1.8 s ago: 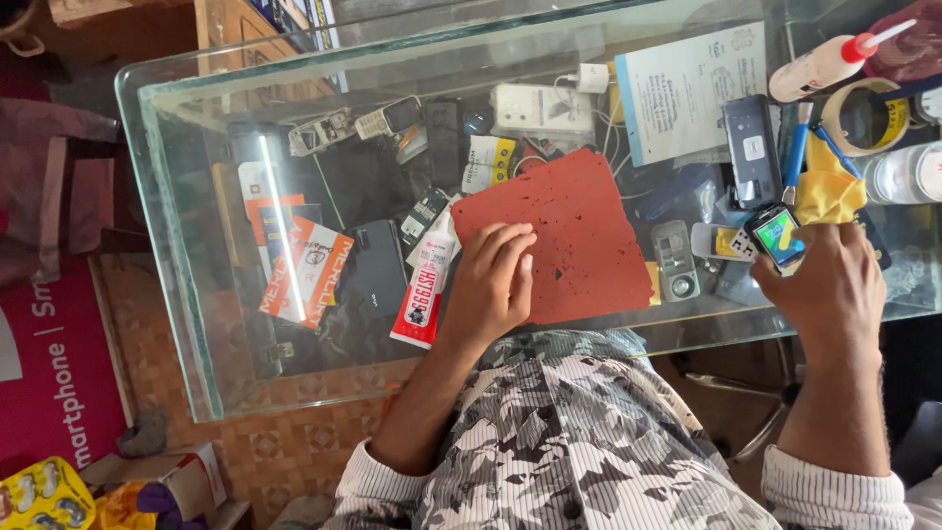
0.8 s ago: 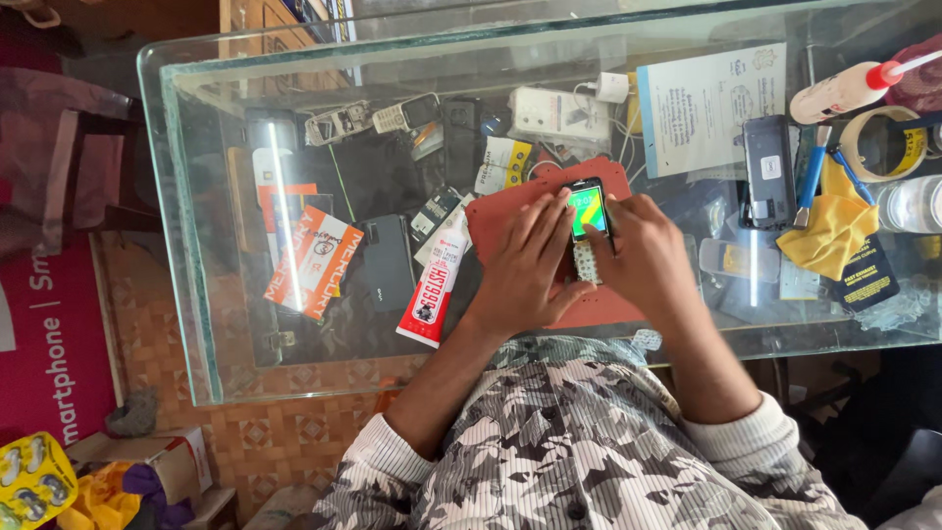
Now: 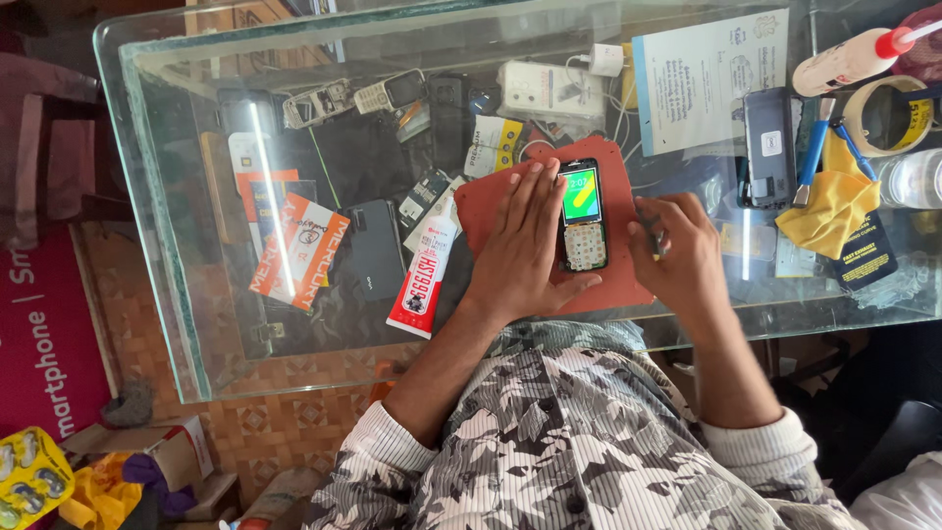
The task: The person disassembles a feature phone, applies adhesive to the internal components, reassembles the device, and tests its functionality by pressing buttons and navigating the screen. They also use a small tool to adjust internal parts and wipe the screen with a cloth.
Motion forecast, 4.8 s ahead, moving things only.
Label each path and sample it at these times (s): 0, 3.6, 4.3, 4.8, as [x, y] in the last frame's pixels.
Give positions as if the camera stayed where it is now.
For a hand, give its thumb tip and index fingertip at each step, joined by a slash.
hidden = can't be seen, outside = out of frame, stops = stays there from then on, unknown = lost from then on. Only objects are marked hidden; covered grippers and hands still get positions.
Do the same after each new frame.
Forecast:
black feature phone: [583, 215] hidden [560, 193] [563, 222]
white phone keypad: hidden [675, 349] [636, 227] [598, 263]
left hand: [600, 275]/[557, 177] [540, 204]/[527, 155] [584, 210]/[518, 175] [577, 254]/[557, 206]
right hand: [634, 228]/[638, 208] [673, 340]/[677, 336] [637, 216]/[635, 200] [611, 250]/[606, 239]

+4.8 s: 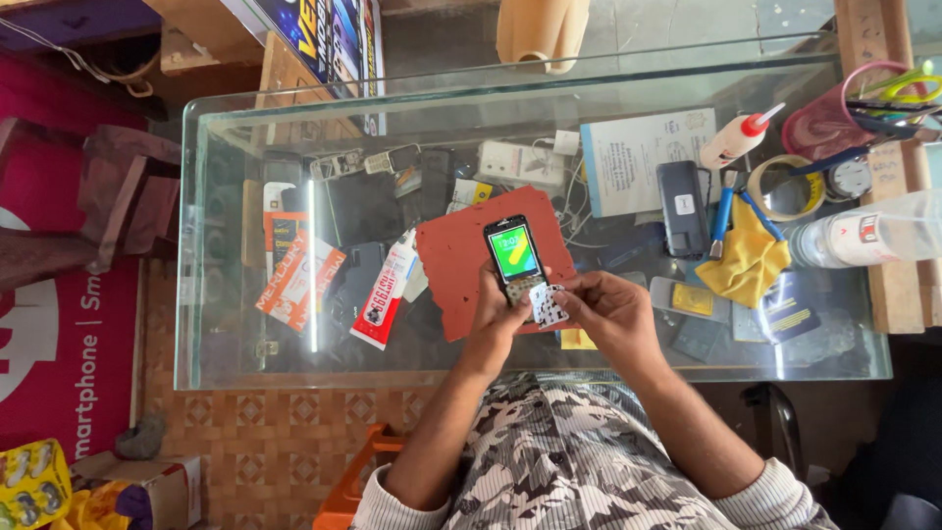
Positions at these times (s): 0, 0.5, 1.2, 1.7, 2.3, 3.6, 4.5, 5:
white phone keypad: [548, 303] [545, 288] [529, 283] [525, 281] [534, 295] [537, 280] [540, 274] [609, 239]
left hand: [527, 293]/[516, 253] [541, 298]/[531, 242] [533, 297]/[522, 245] [524, 296]/[519, 246] [534, 297]/[529, 251] [546, 307]/[531, 237] [507, 263]/[513, 257] [490, 253]/[528, 234]
right hand: [558, 292]/[556, 283] [569, 291]/[574, 276] [559, 290]/[566, 275] [555, 292]/[570, 269] [565, 297]/[559, 297] [564, 301]/[550, 291] [568, 291]/[573, 279] [608, 246]/[610, 220]

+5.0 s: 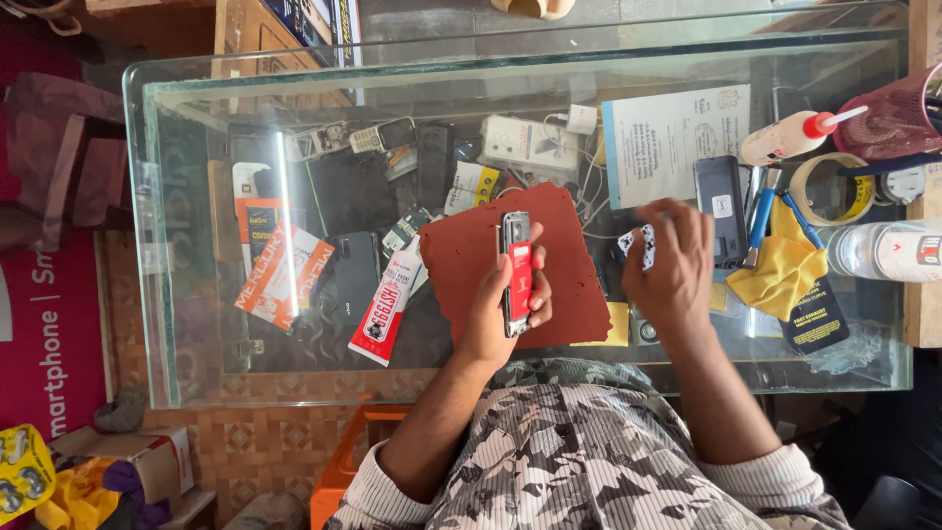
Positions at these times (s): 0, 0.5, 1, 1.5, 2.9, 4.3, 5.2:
black feature phone: [515, 274] [534, 284] [520, 265] [508, 314] [569, 260] [523, 289] [523, 289]
red phone battery: [520, 280] [536, 292] [570, 287] [646, 286] stops
red and white glue tube: [386, 308] [386, 308] [386, 308] [386, 308] [405, 277] [559, 368] [605, 336]
small white tube cap: [415, 241] [415, 241] [415, 241] [415, 241] hidden [473, 352] [406, 279]
left hand: [502, 256]/[540, 230] [516, 268]/[555, 272] [525, 274]/[532, 250] [510, 310]/[500, 287] [439, 287]/[401, 261] [471, 338]/[473, 363] [399, 269]/[386, 292]
right hand: [627, 242]/[631, 216] [526, 354]/[554, 252] [590, 291]/[609, 266] [602, 302]/[617, 257] [563, 292]/[564, 234] [607, 396]/[562, 354] [620, 357]/[619, 309]

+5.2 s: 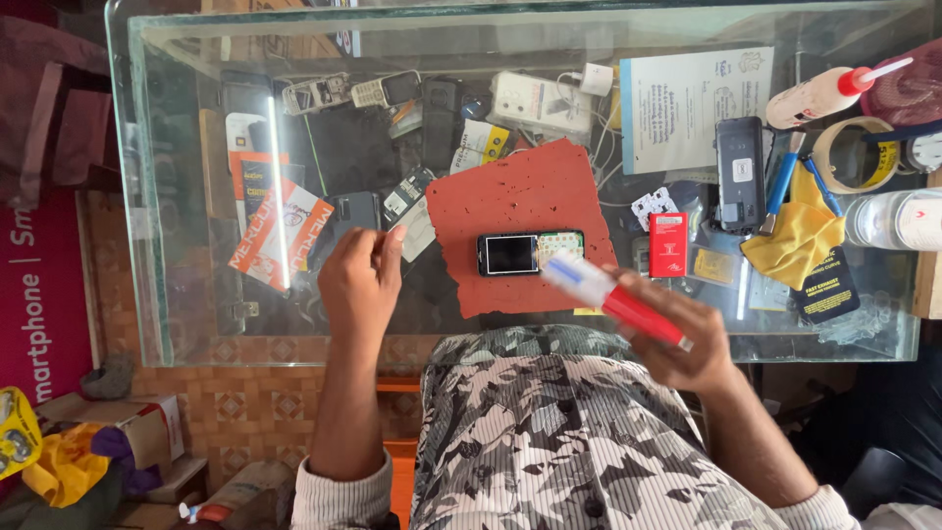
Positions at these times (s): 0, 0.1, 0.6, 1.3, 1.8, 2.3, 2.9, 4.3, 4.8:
red and white glue tube: [615, 300] [640, 285] [665, 278] [611, 317] [611, 315] [617, 313] [606, 318] [607, 289] [601, 290]
left hand: [402, 231]/[387, 254] [405, 228]/[388, 236] [455, 250]/[439, 221] [526, 283]/[502, 236] [525, 283]/[503, 237] stops
right hand: [627, 325]/[629, 276] [647, 305]/[655, 259] [673, 292]/[678, 259] [614, 338]/[631, 296] [613, 335]/[628, 297] [619, 332]/[636, 297] [610, 337]/[625, 299] [607, 305]/[626, 271] [605, 308]/[623, 273]

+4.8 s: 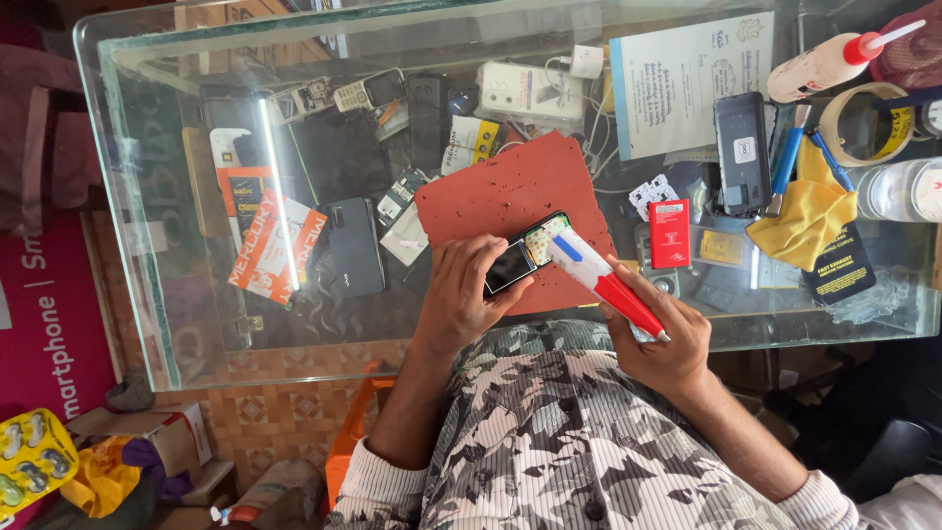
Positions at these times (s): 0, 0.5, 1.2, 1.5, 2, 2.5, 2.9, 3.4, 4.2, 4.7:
red and white glue tube: [605, 281] [620, 278] [618, 297] [619, 296] [613, 294] [607, 289] [613, 287] [672, 275] [634, 281] [610, 306]
right hand: [609, 300]/[625, 265] [619, 294]/[638, 259] [619, 309]/[636, 277] [622, 306]/[641, 276] [615, 307]/[632, 274] [608, 304]/[626, 271] [615, 299]/[631, 267] [660, 287]/[692, 255] [632, 294]/[652, 261] [616, 322]/[629, 288]

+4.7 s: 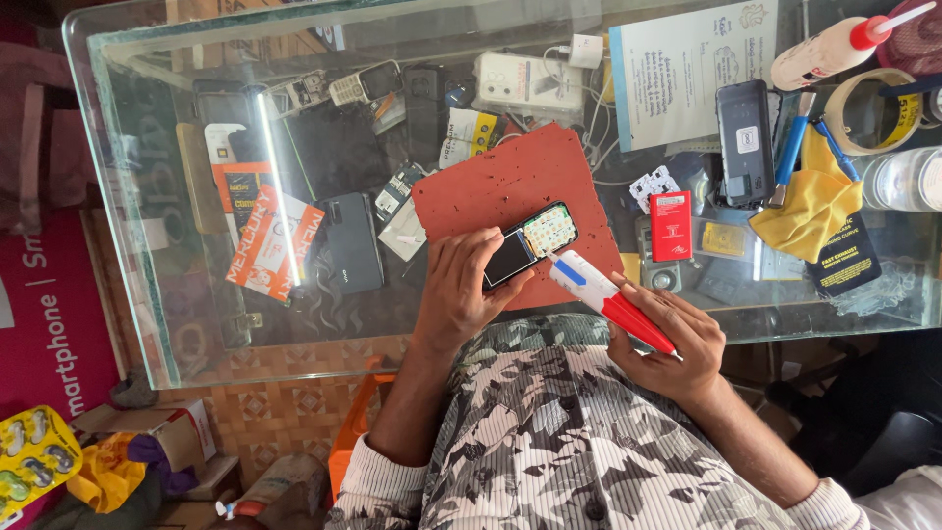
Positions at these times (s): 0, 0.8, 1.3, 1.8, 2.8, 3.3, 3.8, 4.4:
red and white glue tube: [611, 300] [610, 305] [617, 302] [652, 288] [614, 279] [399, 263] [410, 256] [523, 320]
left hand: [529, 274]/[496, 236] [528, 273]/[496, 237] [529, 274]/[496, 236] [528, 273]/[496, 237] [510, 295]/[498, 262] [420, 259]/[405, 244] [431, 254]/[417, 240] [560, 324]/[534, 308]
right hand: [616, 315]/[630, 281] [615, 319]/[627, 287] [623, 315]/[637, 284] [651, 301]/[673, 270] [608, 306]/[641, 269] [555, 363]/[554, 279] [568, 312]/[580, 288] [602, 315]/[603, 302]

